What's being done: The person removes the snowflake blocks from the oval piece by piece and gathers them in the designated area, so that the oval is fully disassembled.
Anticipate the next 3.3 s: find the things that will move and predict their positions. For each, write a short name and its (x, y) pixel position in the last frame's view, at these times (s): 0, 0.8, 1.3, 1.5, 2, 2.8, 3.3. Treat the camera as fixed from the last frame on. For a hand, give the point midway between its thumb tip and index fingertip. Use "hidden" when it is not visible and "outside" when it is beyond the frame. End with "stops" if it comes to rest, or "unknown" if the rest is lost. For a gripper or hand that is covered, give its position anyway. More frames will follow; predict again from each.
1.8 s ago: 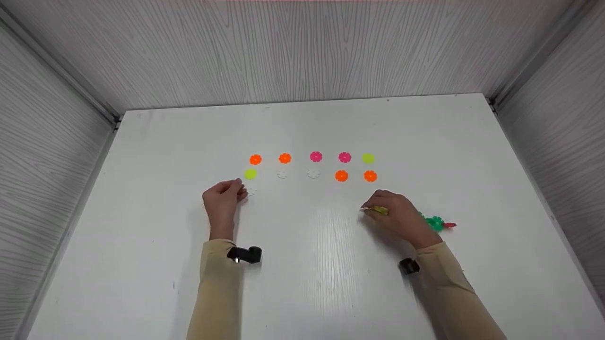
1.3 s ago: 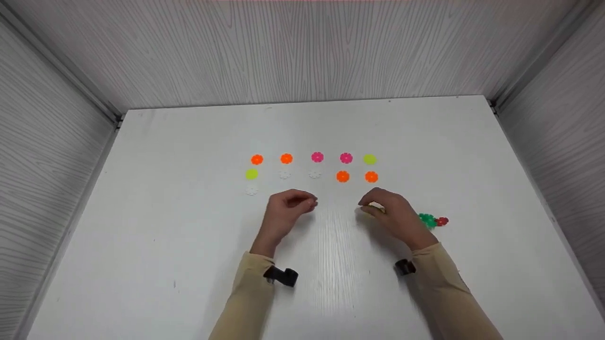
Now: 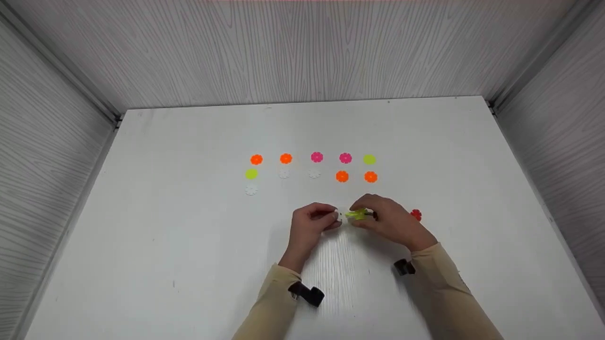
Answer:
white snowflake block: (341, 216) (342, 216) (342, 218) (342, 218) (337, 213) (279, 188) (282, 191)
left hand: (334, 208) (335, 206) (333, 209) (333, 208) (326, 204) (273, 183) (274, 185)

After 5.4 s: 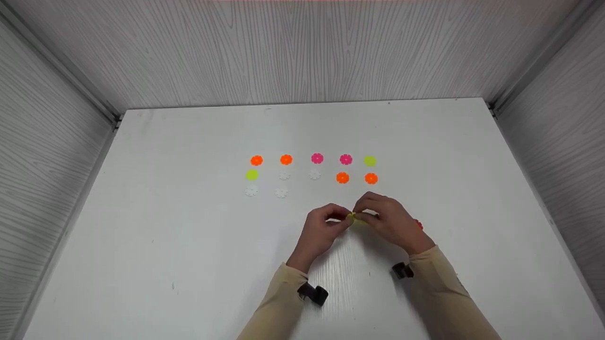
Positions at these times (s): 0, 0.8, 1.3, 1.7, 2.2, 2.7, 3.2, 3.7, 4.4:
yellow snowflake block: (352, 216) (345, 212) (344, 219) (345, 218) (344, 219) (343, 218) (338, 216) (314, 194) (312, 191)
left hand: (348, 212) (339, 206) (336, 207) (337, 208) (336, 209) (335, 208) (329, 204) (307, 187) (304, 183)

